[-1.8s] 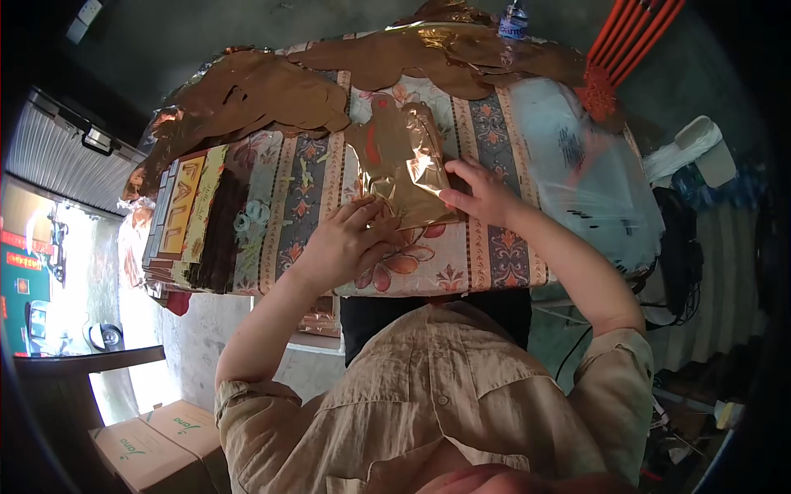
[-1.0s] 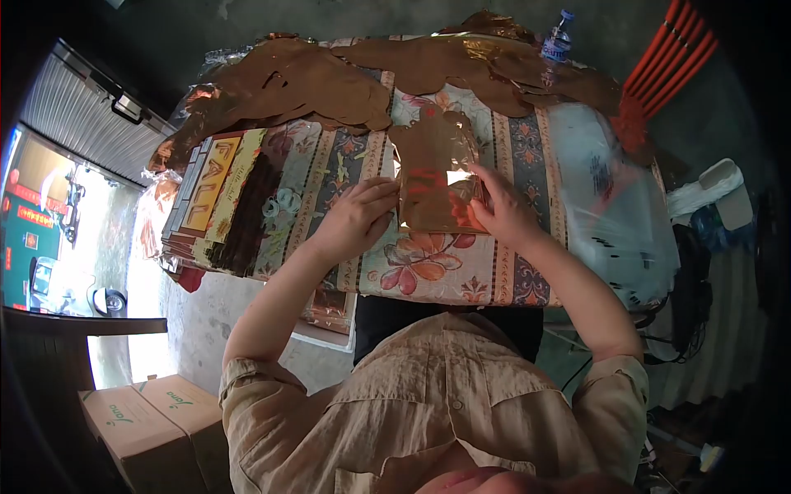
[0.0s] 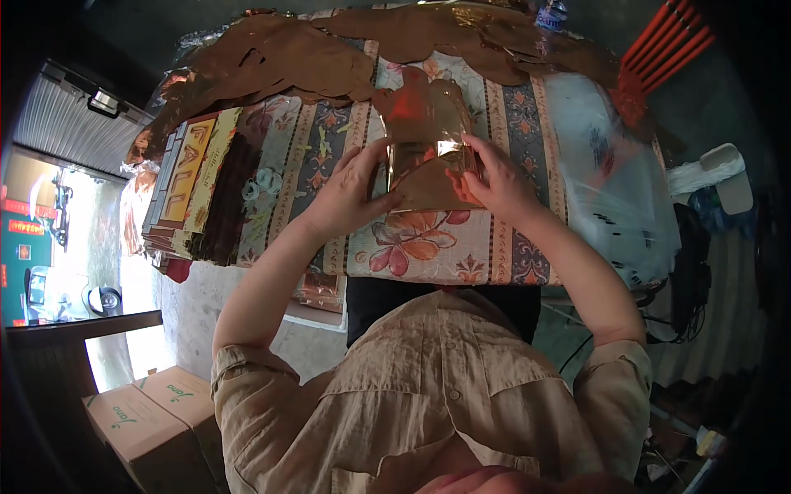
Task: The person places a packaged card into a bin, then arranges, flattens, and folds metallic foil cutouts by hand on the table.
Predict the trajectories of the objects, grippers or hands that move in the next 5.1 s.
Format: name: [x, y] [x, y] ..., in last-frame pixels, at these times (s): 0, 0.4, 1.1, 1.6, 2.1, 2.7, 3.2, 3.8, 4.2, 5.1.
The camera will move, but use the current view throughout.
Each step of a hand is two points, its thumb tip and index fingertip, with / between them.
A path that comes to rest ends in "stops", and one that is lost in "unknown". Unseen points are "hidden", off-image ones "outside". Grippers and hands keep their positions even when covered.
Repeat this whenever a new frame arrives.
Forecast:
right hand: [469, 173]/[465, 136] [474, 163]/[476, 125] [485, 167]/[480, 152] [478, 151]/[474, 138] [462, 153]/[469, 115] [481, 158]/[485, 152] [469, 176]/[482, 181] [473, 179]/[484, 180] [474, 169]/[484, 158] [440, 244]/[430, 176]

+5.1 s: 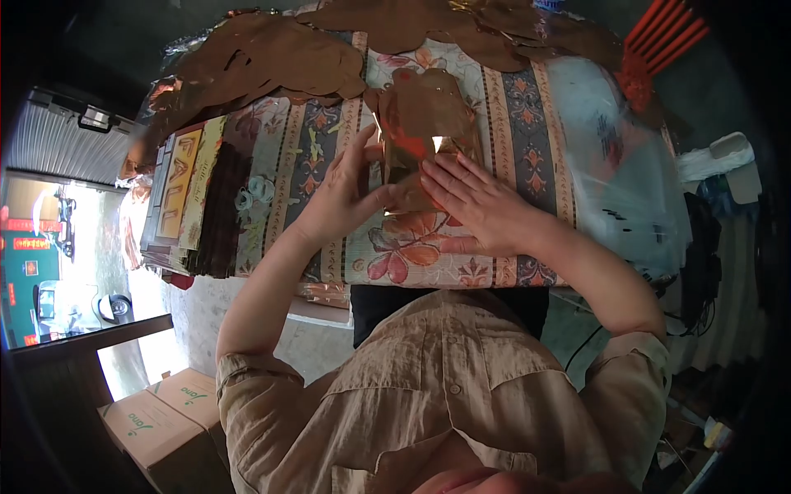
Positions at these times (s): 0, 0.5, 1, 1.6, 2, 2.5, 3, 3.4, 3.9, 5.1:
left hand: [394, 191]/[374, 130] [385, 135]/[367, 114] [391, 123]/[370, 100] [365, 150]/[370, 139] [371, 183]/[384, 164] [389, 155]/[376, 122] [392, 165]/[377, 113] [392, 173]/[401, 165] [428, 169]/[438, 141] [431, 176]/[438, 138]

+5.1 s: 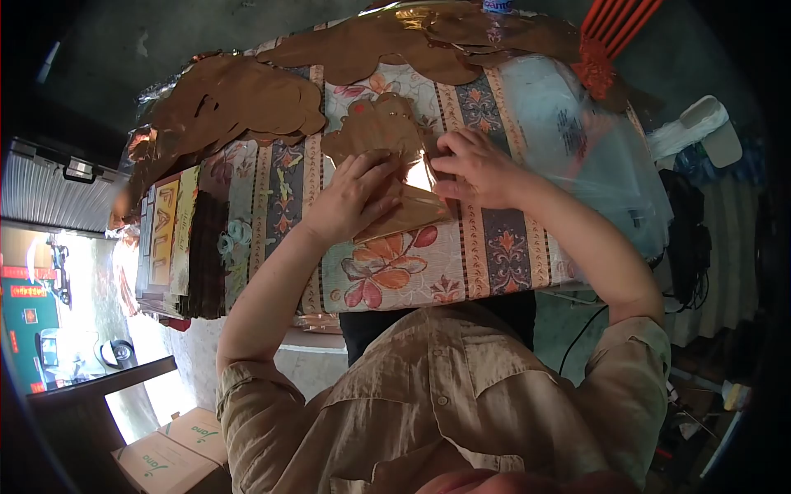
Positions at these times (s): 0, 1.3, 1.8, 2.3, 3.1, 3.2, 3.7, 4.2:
left hand: [393, 201]/[396, 164] [396, 201]/[412, 173] stops
right hand: [438, 192]/[438, 166] [433, 143]/[430, 129] [443, 176]/[435, 153] [445, 190]/[439, 167] [441, 197]/[436, 172] [438, 195]/[434, 170] [424, 174]/[426, 166] [436, 166]/[435, 155]

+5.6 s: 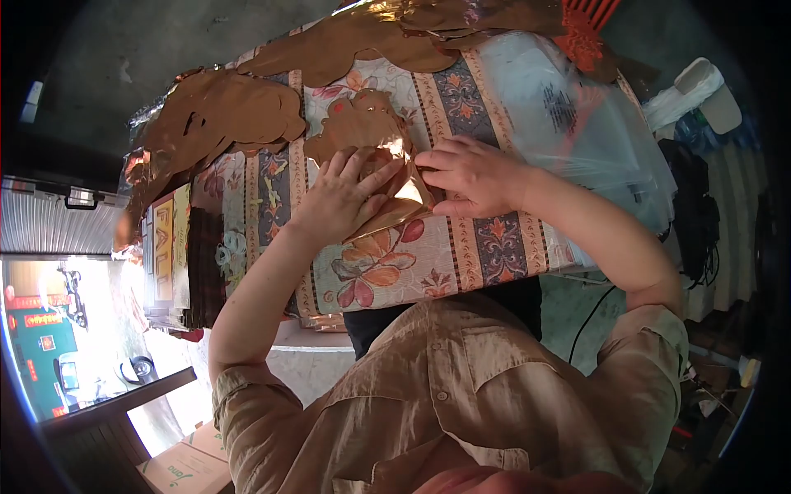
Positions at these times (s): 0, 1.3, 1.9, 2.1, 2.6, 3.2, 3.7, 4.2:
left hand: [382, 197]/[398, 163] [378, 194]/[397, 160] [383, 196]/[394, 165] [384, 197]/[395, 164] [380, 196]/[390, 152] [382, 197]/[381, 147] [338, 176]/[334, 142] [360, 266]/[363, 225]
right hand: [441, 210]/[429, 180] [440, 228]/[439, 191] [441, 202]/[427, 183] [439, 204]/[421, 185] [440, 202]/[416, 184] [422, 200]/[402, 167] stops

